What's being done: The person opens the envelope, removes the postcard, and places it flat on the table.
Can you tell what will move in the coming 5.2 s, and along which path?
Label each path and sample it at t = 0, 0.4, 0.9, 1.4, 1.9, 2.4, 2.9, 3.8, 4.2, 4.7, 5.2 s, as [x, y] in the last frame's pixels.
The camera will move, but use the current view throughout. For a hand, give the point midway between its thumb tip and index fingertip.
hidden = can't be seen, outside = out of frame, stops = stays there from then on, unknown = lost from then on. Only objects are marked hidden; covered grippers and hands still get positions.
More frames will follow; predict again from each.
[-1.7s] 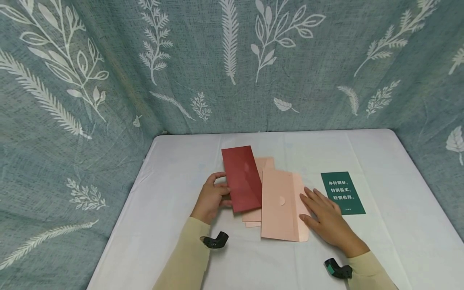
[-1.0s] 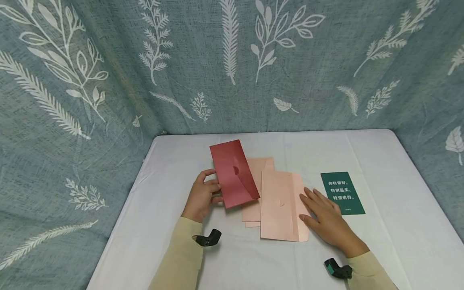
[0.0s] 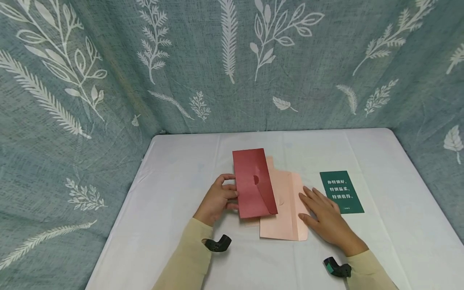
dark red envelope: [254, 183] [265, 190] [272, 198] [273, 202] stops
left hand: [229, 184] [239, 190] [247, 195] [248, 197] [245, 194] [257, 197] [263, 204] unknown

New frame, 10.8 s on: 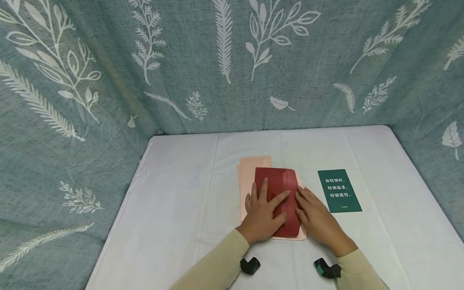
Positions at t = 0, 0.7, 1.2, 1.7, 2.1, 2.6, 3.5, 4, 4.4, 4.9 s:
green postcard with four lines of text: hidden hidden hidden hidden [284, 203] [284, 202] [286, 198] [288, 197] stops
right hand: [285, 200] [280, 197] [271, 194] [270, 195] [272, 196] [273, 197] [276, 195] [278, 195] [281, 195] [285, 194]

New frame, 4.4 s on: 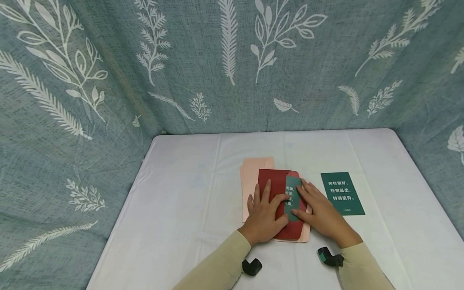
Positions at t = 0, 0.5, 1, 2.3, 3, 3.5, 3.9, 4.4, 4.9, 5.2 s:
green postcard with four lines of text: [292, 199] [294, 198] [297, 198] [303, 196] [302, 196] [303, 196] [308, 192] [318, 188] [332, 186] [339, 186]
right hand: [284, 197] [288, 197] [292, 196] [302, 192] [304, 190] [306, 190] [311, 189] [319, 186] [333, 183] [339, 184]

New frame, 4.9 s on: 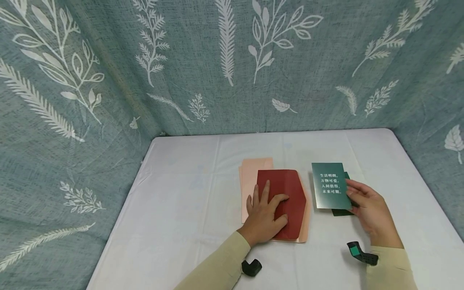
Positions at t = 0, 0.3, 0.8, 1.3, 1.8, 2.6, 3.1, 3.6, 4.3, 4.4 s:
green postcard with four lines of text: [331, 185] [338, 186] [340, 190] stops
right hand: [332, 182] [338, 183] [344, 187] [349, 185] [340, 182] [288, 198] stops

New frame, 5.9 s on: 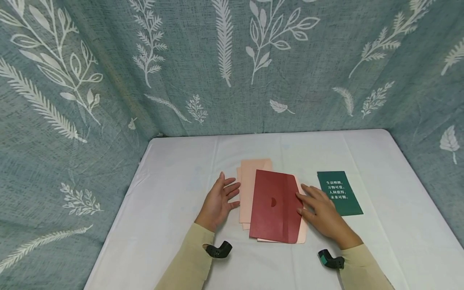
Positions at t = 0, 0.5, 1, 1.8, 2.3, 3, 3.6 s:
left hand: [221, 175] [221, 175] [225, 177] [231, 182] [235, 185] [239, 191] [231, 188]

